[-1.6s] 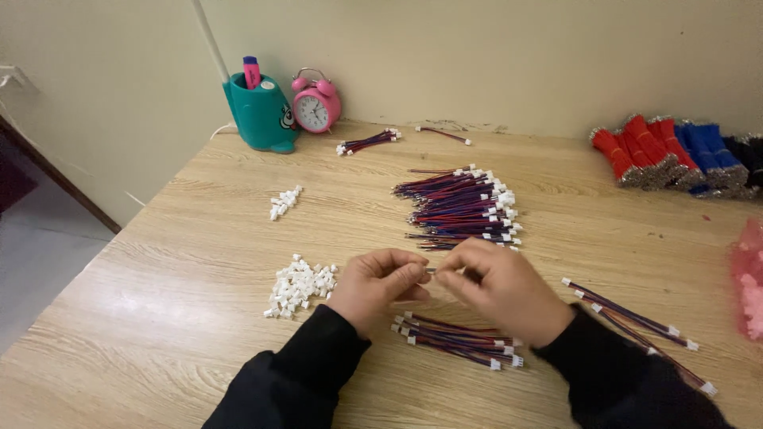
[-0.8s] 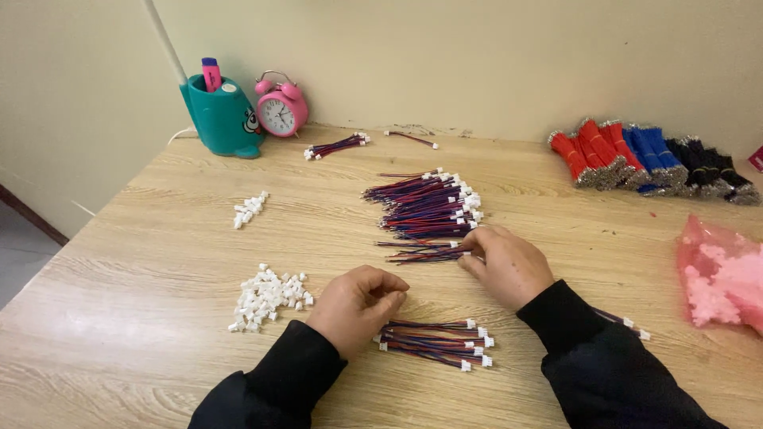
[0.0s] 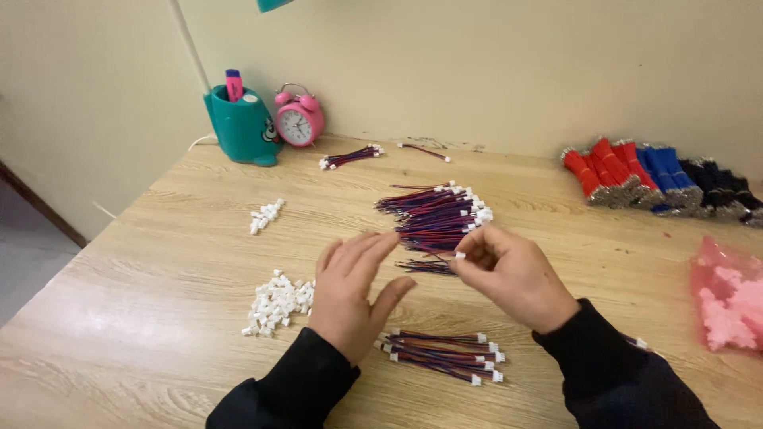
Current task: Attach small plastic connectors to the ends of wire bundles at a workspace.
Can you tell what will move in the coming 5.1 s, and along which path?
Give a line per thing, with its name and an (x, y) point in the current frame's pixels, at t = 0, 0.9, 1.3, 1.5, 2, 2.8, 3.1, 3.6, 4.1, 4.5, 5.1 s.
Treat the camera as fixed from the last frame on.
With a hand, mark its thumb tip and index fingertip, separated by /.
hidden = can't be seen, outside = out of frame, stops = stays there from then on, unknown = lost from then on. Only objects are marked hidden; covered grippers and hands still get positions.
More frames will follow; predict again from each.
red and blue wire bundle with white plug: (429, 254) (434, 276) (422, 295) (426, 283) (423, 285) (434, 296) (434, 297) (428, 297) stops
left hand: (412, 279)/(397, 238) (393, 282)/(395, 287) (413, 294)/(416, 297) (399, 276)/(402, 275) (405, 285)/(406, 282) (324, 273)/(316, 268) (321, 280)/(317, 282) (394, 274)/(400, 264) (398, 276)/(407, 273) (401, 278)/(408, 274) (409, 287)/(412, 283)
right hand: (451, 265)/(458, 259) (466, 260)/(471, 231) (423, 294)/(422, 298) (436, 284)/(432, 293) (432, 287)/(422, 272) (429, 292)/(431, 306) stops

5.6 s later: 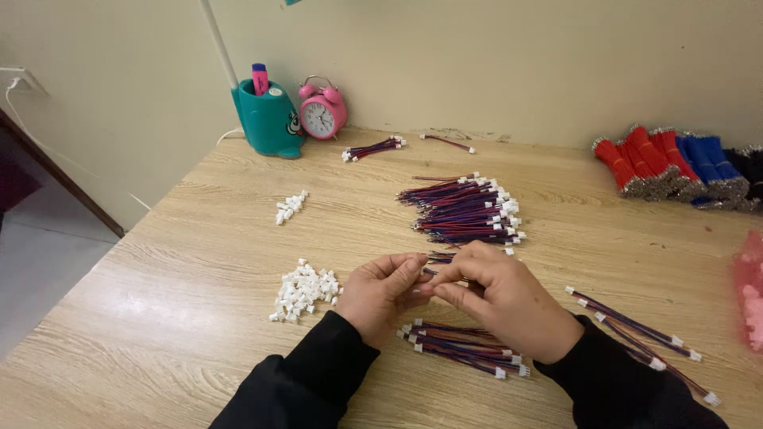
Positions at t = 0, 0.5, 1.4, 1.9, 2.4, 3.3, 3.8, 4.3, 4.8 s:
red and blue wire bundle with white plug: (453, 280) (455, 278) (454, 278) (451, 283) (456, 310) (466, 326) hidden hidden hidden
small white plastic connector: (422, 271) (427, 275) (427, 275) (429, 277) (415, 284) (422, 320) hidden hidden hidden
red and blue wire bundle with white plug: hidden hidden hidden hidden (469, 255) (482, 237) (446, 274) (453, 275) (444, 279)
left hand: (417, 262)/(424, 261) (422, 266)/(428, 264) (422, 266)/(427, 265) (424, 271)/(428, 267) (420, 279)/(423, 272) (414, 258)/(411, 240) (441, 281)/(445, 279) (429, 282)/(428, 290) (424, 280)/(424, 290)
right hand: (435, 289)/(426, 292) (452, 282)/(457, 288) (454, 282)/(461, 288) (448, 284)/(450, 288) (508, 246)/(503, 240) (504, 243)/(504, 225) (443, 290)/(438, 260) (470, 269)/(472, 241) (448, 276)/(452, 263)

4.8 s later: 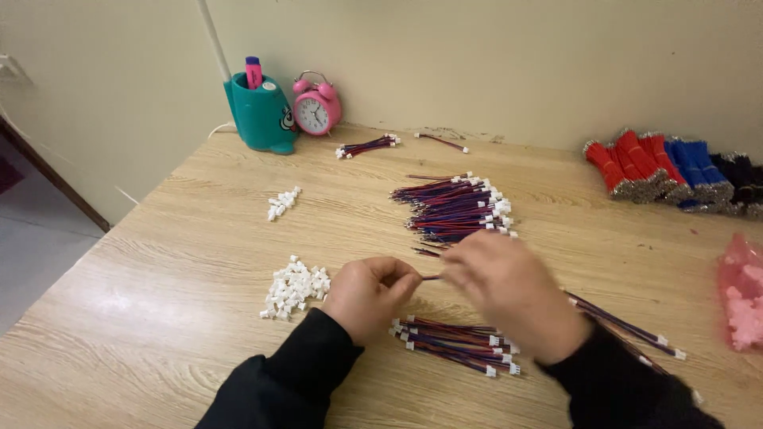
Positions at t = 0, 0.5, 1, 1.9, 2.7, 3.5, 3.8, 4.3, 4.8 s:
left hand: (416, 279)/(416, 289) (415, 268)/(420, 270) (419, 267)/(419, 275) (336, 290)/(346, 283) (400, 264)/(399, 260) (417, 282)/(421, 272) (420, 284)/(421, 281) (423, 282)/(423, 278) (413, 278)/(414, 268)
right hand: (440, 275)/(444, 262) (444, 270)/(454, 291) (441, 267)/(455, 289) (443, 287)/(448, 301) stops

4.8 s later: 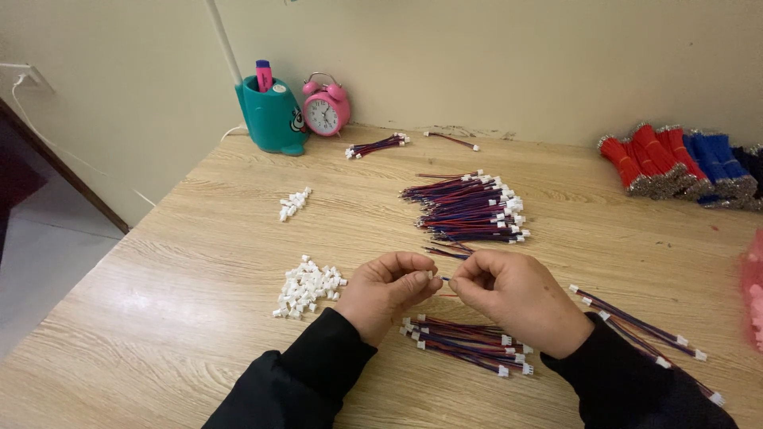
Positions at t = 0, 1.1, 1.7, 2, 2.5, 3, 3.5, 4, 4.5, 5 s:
right hand: (456, 283)/(460, 295) (452, 290)/(460, 300) (441, 292)/(438, 295) (457, 286)/(463, 295) (455, 285)/(465, 294) (456, 288)/(462, 293) (451, 281)/(460, 288) stops

